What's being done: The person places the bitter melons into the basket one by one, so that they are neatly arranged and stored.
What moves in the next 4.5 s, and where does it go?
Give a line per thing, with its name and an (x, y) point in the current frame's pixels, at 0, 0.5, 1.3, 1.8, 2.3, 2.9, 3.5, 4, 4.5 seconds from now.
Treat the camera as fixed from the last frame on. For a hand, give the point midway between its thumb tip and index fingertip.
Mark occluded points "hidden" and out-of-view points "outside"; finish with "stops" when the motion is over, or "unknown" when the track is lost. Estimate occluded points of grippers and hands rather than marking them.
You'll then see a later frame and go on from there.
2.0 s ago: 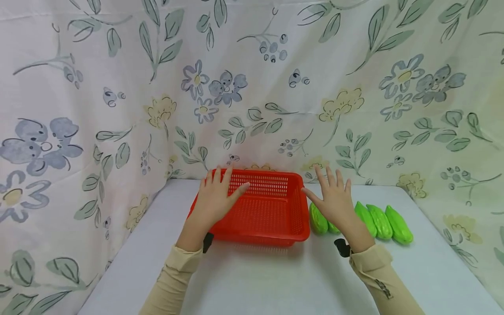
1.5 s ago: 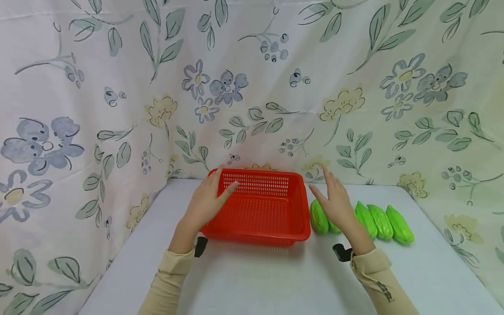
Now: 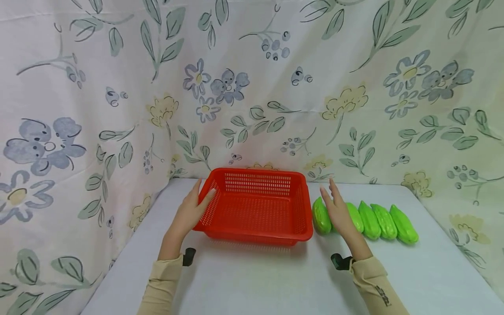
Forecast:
left hand: (205, 185) (200, 190) (197, 194) (200, 196) stops
right hand: (327, 183) (329, 187) (327, 194) (324, 197) (320, 201) (319, 204) (319, 206) stops

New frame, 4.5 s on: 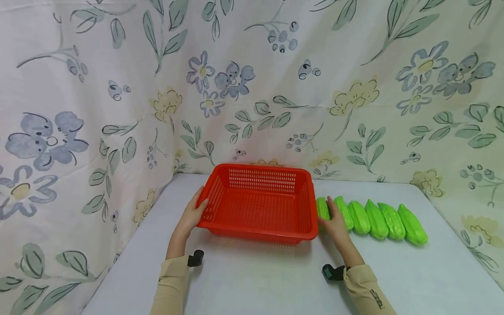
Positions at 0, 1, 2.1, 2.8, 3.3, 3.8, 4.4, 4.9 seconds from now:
green bitter melon: (323, 213) (326, 206) (324, 186) (308, 176) (296, 172) (282, 170) (263, 169) (248, 171)
right hand: (324, 209) (329, 199) (327, 178) (311, 168) (297, 164) (283, 161) (263, 160) (248, 162)

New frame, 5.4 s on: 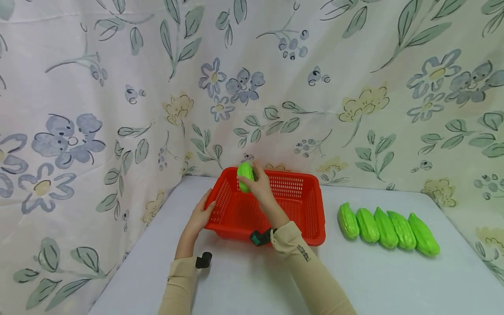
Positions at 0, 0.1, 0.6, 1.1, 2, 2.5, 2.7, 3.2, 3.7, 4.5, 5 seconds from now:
green bitter melon: (246, 177) (243, 178) (232, 181) (223, 186) (223, 192) (227, 200) (228, 202) (225, 207) (228, 213) stops
right hand: (246, 169) (243, 169) (231, 172) (223, 177) (221, 184) (225, 193) (226, 196) (223, 198) (219, 199) (223, 198) (229, 196)

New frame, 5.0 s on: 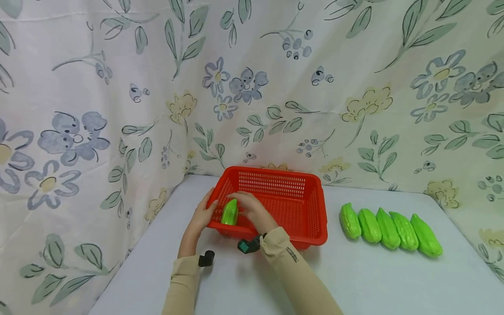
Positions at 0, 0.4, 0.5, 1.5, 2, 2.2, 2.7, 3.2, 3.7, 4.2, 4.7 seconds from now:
right hand: (231, 195) (233, 188) (234, 186) (251, 173) (267, 168) (275, 167) (294, 166) unknown

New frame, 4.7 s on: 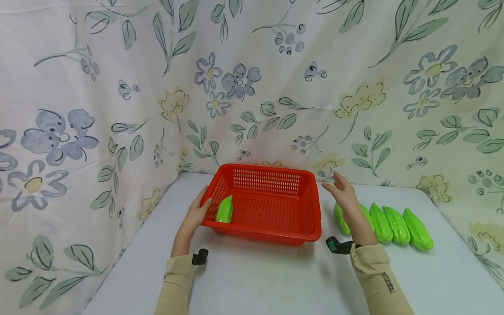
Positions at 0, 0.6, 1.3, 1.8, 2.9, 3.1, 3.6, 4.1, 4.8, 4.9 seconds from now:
green bitter melon: (342, 219) (342, 219) (342, 219) (342, 219) (337, 216) (337, 215) (336, 212) (335, 203) (330, 191) (328, 190)
right hand: (330, 176) (340, 184) (342, 196) (341, 201) (341, 208) unknown

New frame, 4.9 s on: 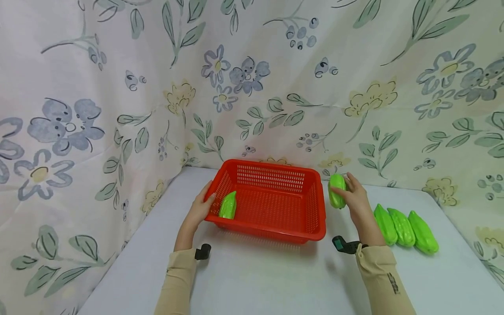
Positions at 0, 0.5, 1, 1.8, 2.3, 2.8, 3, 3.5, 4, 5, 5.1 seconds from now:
green bitter melon: (337, 191) (328, 185) (319, 180) (303, 179) (293, 178) (280, 177) (275, 178) (265, 178) (255, 179) (242, 185) (241, 186)

